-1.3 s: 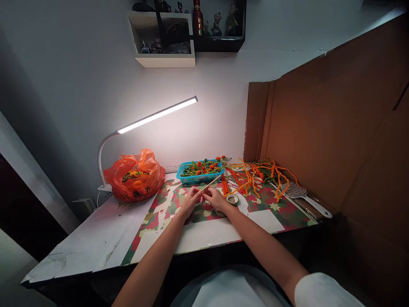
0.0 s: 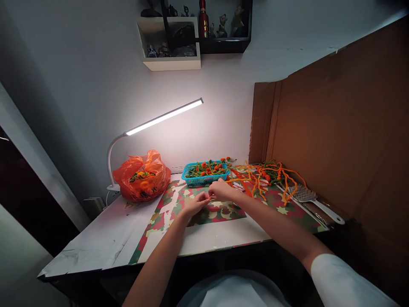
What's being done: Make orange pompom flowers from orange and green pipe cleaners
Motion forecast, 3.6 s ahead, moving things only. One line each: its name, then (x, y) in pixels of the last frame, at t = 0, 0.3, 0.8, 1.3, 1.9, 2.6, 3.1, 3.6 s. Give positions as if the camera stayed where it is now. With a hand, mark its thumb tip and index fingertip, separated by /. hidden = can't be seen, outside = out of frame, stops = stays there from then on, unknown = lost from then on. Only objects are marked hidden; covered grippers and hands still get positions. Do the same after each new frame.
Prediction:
thin wooden stick wound with orange pipe cleaner: (210, 195) (208, 193) (207, 187) (205, 179) (221, 196) (211, 184) (213, 183) (220, 194)
left hand: (212, 199)/(207, 201) (210, 195)/(205, 198) (208, 194)/(202, 198) (203, 187)/(198, 193) (209, 199)/(205, 201) (204, 191)/(206, 195) (206, 189)/(203, 196) (209, 196)/(208, 202)
right hand: (211, 197)/(213, 199) (207, 193)/(209, 196) (209, 192)/(207, 194) (202, 188)/(200, 191) (212, 201)/(214, 200) (206, 190)/(207, 194) (207, 192)/(206, 193) (211, 201)/(211, 201)

